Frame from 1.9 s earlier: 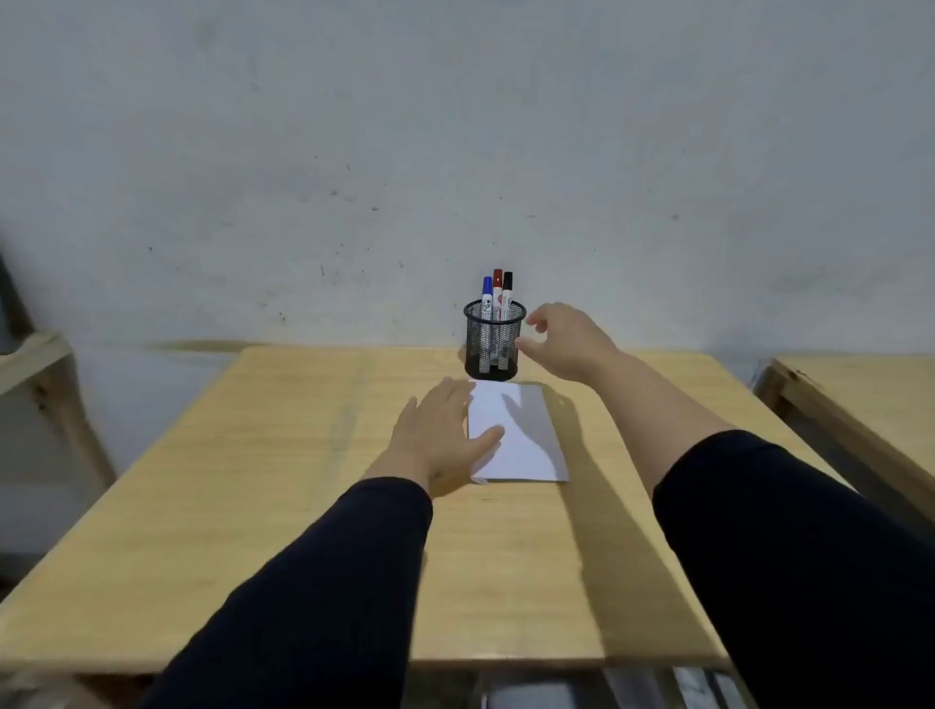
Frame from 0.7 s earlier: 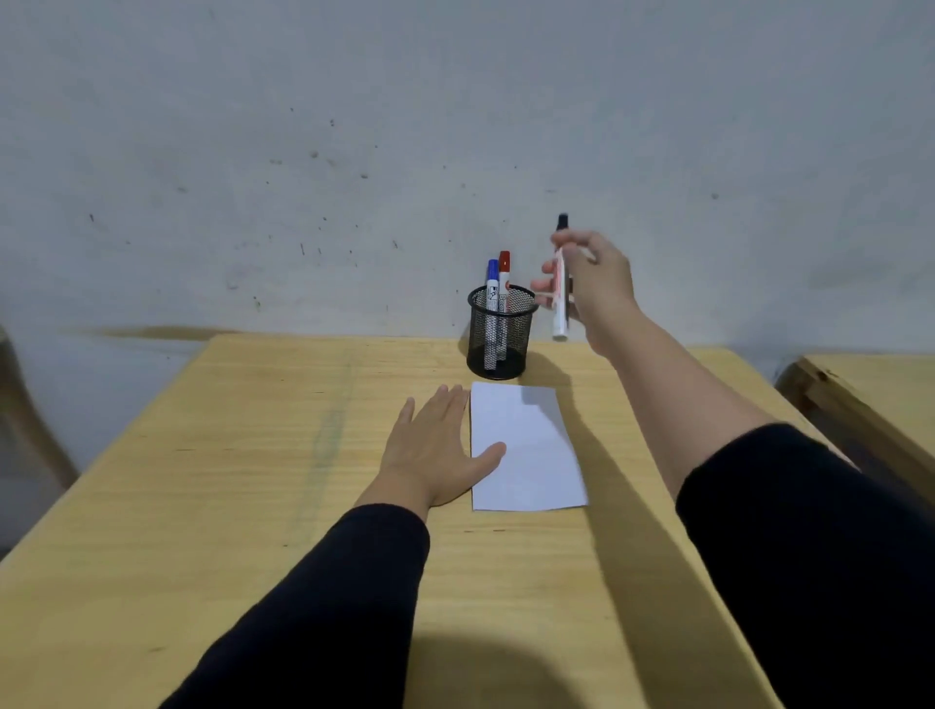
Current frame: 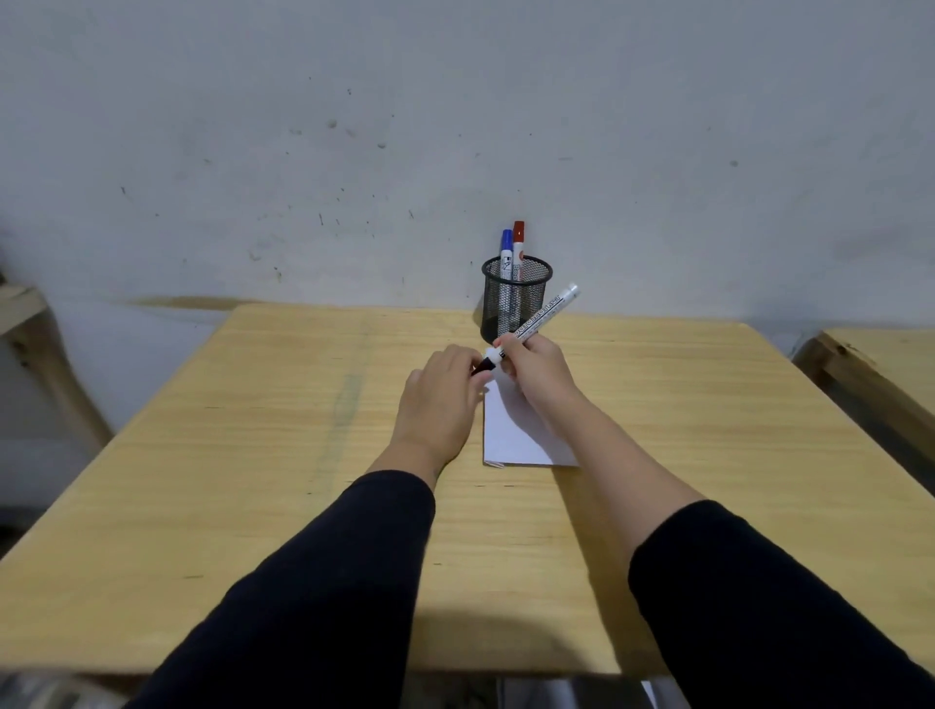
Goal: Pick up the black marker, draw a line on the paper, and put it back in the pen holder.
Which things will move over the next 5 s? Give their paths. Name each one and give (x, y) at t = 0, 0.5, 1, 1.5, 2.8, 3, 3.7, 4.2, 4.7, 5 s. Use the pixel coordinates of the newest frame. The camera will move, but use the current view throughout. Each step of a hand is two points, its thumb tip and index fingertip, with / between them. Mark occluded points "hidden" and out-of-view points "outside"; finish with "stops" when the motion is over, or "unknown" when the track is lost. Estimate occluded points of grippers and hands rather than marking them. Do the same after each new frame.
black marker: (529, 325) (519, 329) (554, 318) (537, 312) (523, 325) (528, 321) (527, 308) (496, 307) (482, 314) (475, 311)
black marker cap: (482, 365) (470, 377) (467, 386) (470, 388) (470, 388) (470, 388) (453, 355) (453, 357) (448, 363) (443, 359)
left hand: (482, 368)/(480, 364) (453, 365)/(458, 399) (471, 376)/(454, 378) (500, 396)/(484, 359) (502, 398)/(475, 358) (488, 395)/(471, 361) (443, 358)/(448, 360) (446, 364)/(459, 360) (446, 370)/(457, 363) (437, 364)/(451, 359)
right hand: (502, 338)/(495, 351) (502, 333)/(495, 346) (533, 320)/(524, 335) (516, 312)/(511, 332) (505, 326)/(503, 351) (508, 323)/(503, 343) (508, 300)/(491, 325) (472, 310)/(471, 338) (454, 316)/(464, 342) (470, 308)/(518, 271)

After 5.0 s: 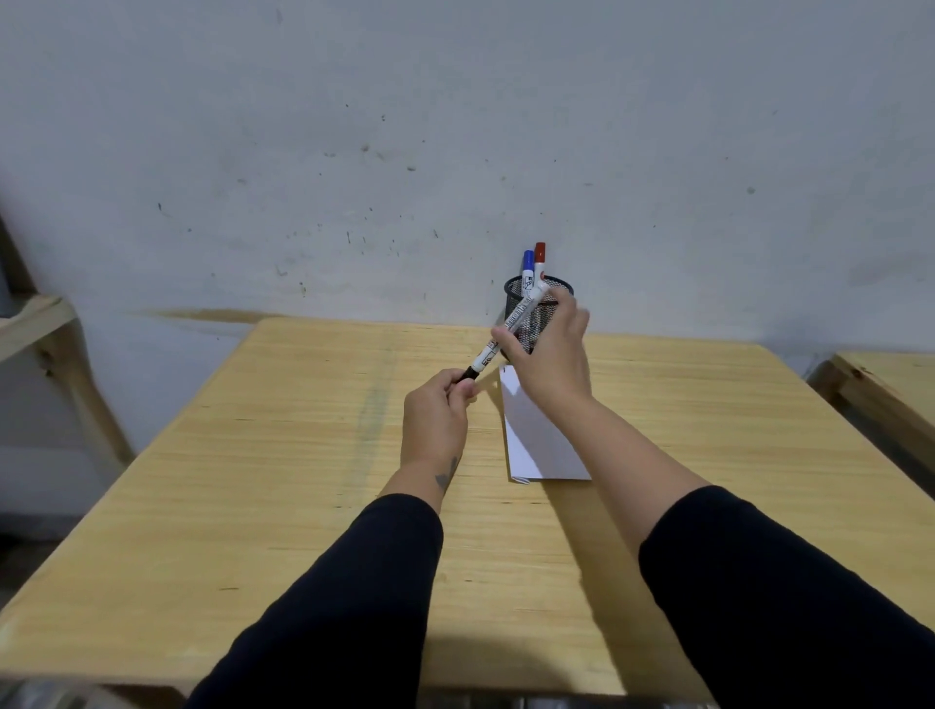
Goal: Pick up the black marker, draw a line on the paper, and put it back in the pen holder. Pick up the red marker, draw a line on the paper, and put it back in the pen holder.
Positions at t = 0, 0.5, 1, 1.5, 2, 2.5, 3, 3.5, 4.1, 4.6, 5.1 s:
black marker: (505, 330) (540, 300) (554, 278) (547, 296) stops
red marker: (536, 287) (536, 287) (536, 287) (536, 287) (536, 284) (558, 220) (558, 296) (541, 347) (581, 318) (591, 296) (570, 326)
black marker cap: (467, 376) (502, 301) (564, 244) (553, 262) stops
red marker cap: (539, 251) (539, 251) (539, 251) (539, 251) (538, 251) (574, 178) (536, 273) (511, 339) (519, 335) (489, 351) (476, 393)
left hand: (462, 380)/(475, 375) (498, 382)/(478, 355) (496, 392)/(476, 361) (498, 392)/(478, 360) (497, 392)/(476, 359) (497, 393)/(476, 361) (493, 398)/(473, 367) (503, 332)/(506, 327) (512, 334)/(516, 328) (475, 347)/(483, 369) (493, 380)/(475, 368)
right hand: (496, 326)/(542, 291) (543, 310)/(539, 299) (554, 262)/(555, 270) (554, 276)/(562, 255) (548, 261)/(555, 263) (567, 190)/(572, 191) (547, 282)/(540, 286) (521, 340)/(521, 339) (563, 305)/(548, 328) (575, 284)/(560, 306) (542, 326)/(541, 335)

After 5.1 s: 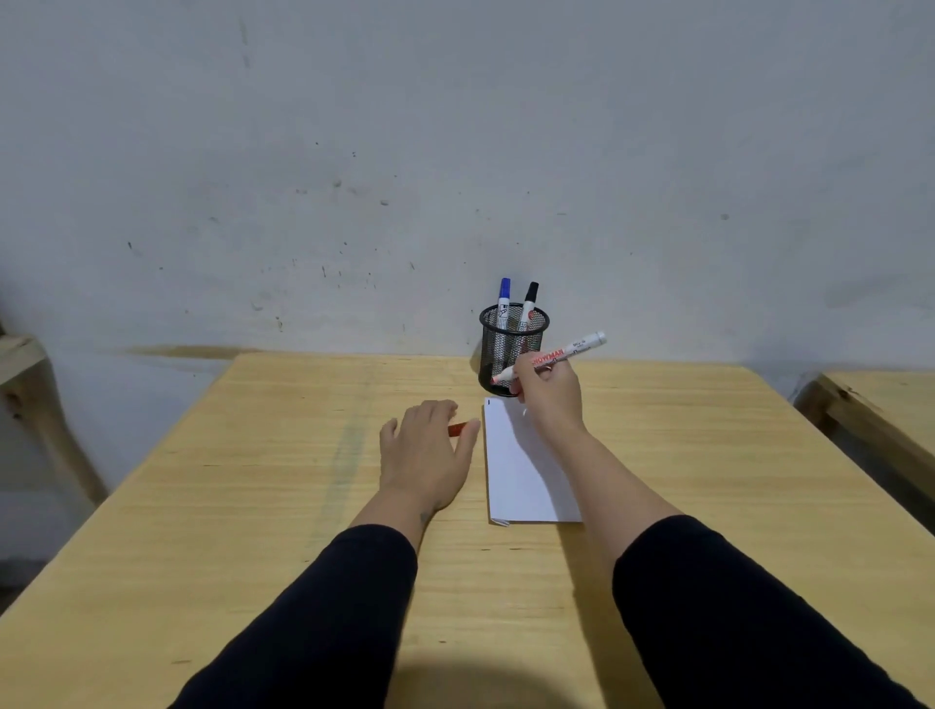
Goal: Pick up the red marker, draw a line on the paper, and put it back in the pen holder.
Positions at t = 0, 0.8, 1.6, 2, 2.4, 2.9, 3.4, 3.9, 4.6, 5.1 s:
red marker: (546, 360) (530, 376) (532, 376) (529, 376) (533, 376) (544, 355) (551, 324) (544, 330) (557, 316) (550, 295)
red marker cap: (456, 428) (466, 431) (466, 431) (466, 431) (466, 431) (445, 415) (478, 366) (485, 368) (521, 298) (570, 255)
left hand: (472, 415)/(455, 401) (489, 438)/(479, 403) (488, 437)/(477, 405) (488, 437)/(477, 405) (488, 437)/(478, 405) (458, 417)/(464, 394) (486, 365)/(495, 369) (490, 368)/(495, 374) (501, 390)/(464, 357) (499, 441)/(460, 401)
right hand: (521, 357)/(520, 366) (505, 379)/(510, 393) (510, 378)/(515, 394) (503, 380)/(511, 393) (508, 381)/(515, 396) (516, 361)/(510, 371) (514, 329)/(519, 342) (498, 337)/(512, 356) (549, 306)/(546, 300) (550, 286)/(559, 278)

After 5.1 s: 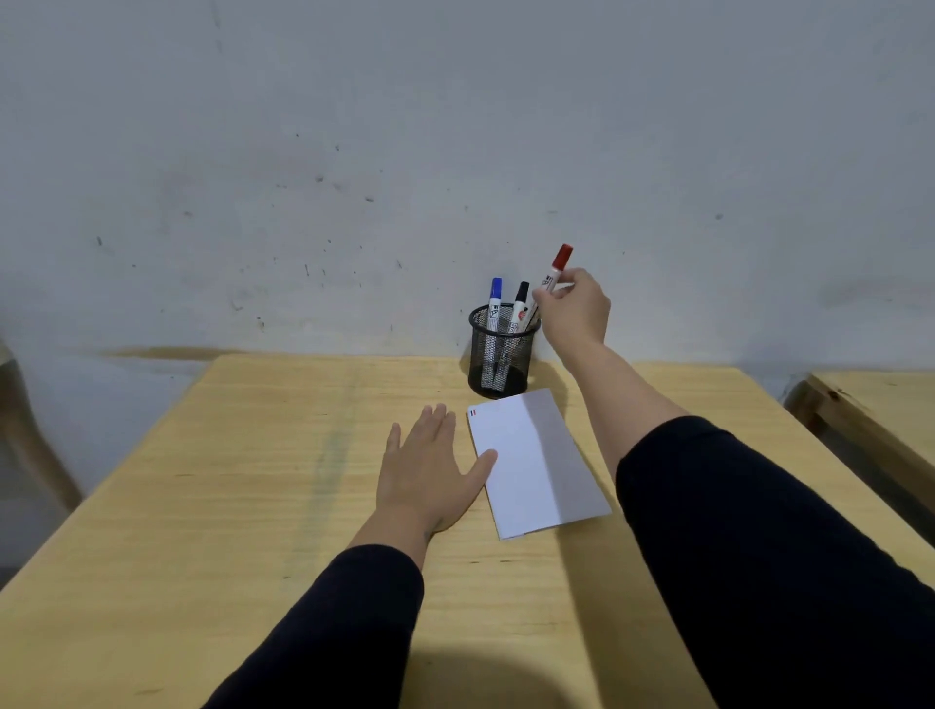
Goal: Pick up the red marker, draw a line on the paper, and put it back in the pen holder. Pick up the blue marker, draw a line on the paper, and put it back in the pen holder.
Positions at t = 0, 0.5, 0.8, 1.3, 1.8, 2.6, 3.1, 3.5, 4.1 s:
red marker: (542, 298) (522, 331) stops
blue marker: (491, 332) (491, 332) (491, 332) (491, 332) (486, 320) (539, 325) (510, 373) (546, 353) (566, 362)
red marker cap: (562, 256) (533, 290) (519, 289) stops
blue marker cap: (495, 288) (495, 288) (495, 288) (495, 288) (489, 278) (510, 288) (453, 362) (485, 375) (463, 441)
left hand: (488, 447)/(449, 405) (487, 447)/(455, 405) (489, 446)/(456, 406) (499, 450)/(468, 406) (503, 454)/(470, 405) (467, 405)/(450, 352) (445, 350)/(450, 346) (463, 369)/(473, 378) (463, 431)/(457, 423)
right hand: (541, 287)/(550, 278) (526, 318)/(531, 307) (524, 312)/(547, 297) (499, 312)/(526, 309) (493, 309)/(513, 310) (539, 321)/(527, 326) (514, 361)/(516, 367) (513, 340)/(503, 367) (540, 347)/(525, 368)

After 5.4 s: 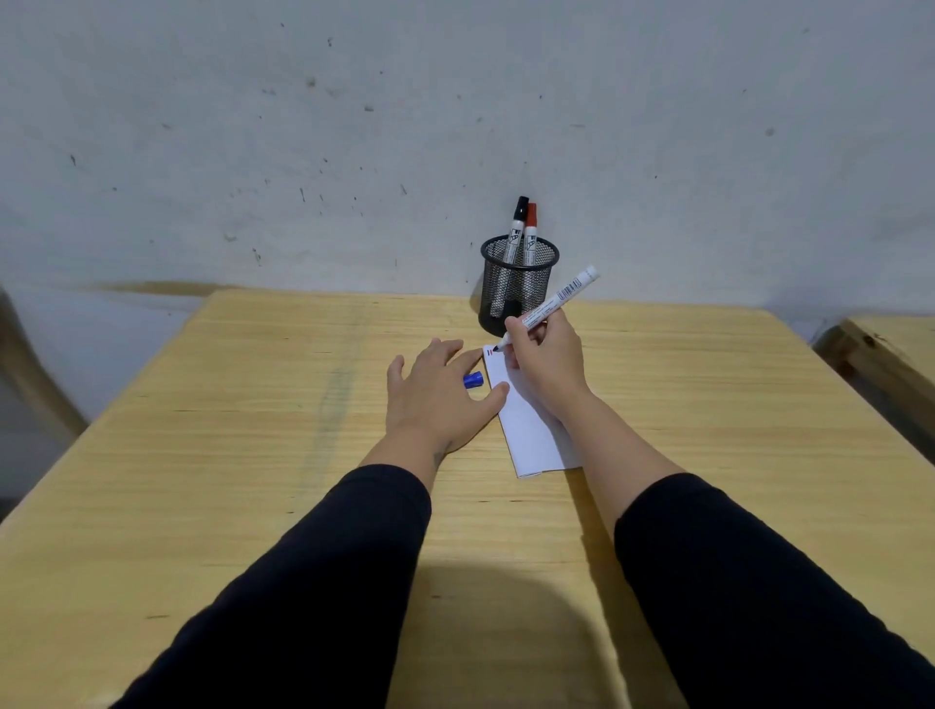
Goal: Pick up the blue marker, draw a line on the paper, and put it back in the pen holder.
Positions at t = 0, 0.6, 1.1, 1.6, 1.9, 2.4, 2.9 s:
blue marker: (545, 310) (558, 308) (568, 283) (565, 244) (561, 244) (536, 269) (560, 235)
blue marker cap: (473, 380) (473, 380) (461, 337) (491, 294) (496, 290) (474, 292) (516, 214)
left hand: (503, 380)/(479, 345) (493, 378)/(466, 351) (451, 343)/(459, 340) (482, 294)/(488, 295) (497, 293)/(506, 293) (471, 290)/(486, 296) (512, 346)/(460, 314)
right hand: (513, 316)/(522, 319) (525, 310)/(532, 316) (548, 272)/(535, 297) (545, 225)/(535, 259) (533, 237)/(526, 264) (534, 252)/(592, 253) (553, 225)/(548, 217)

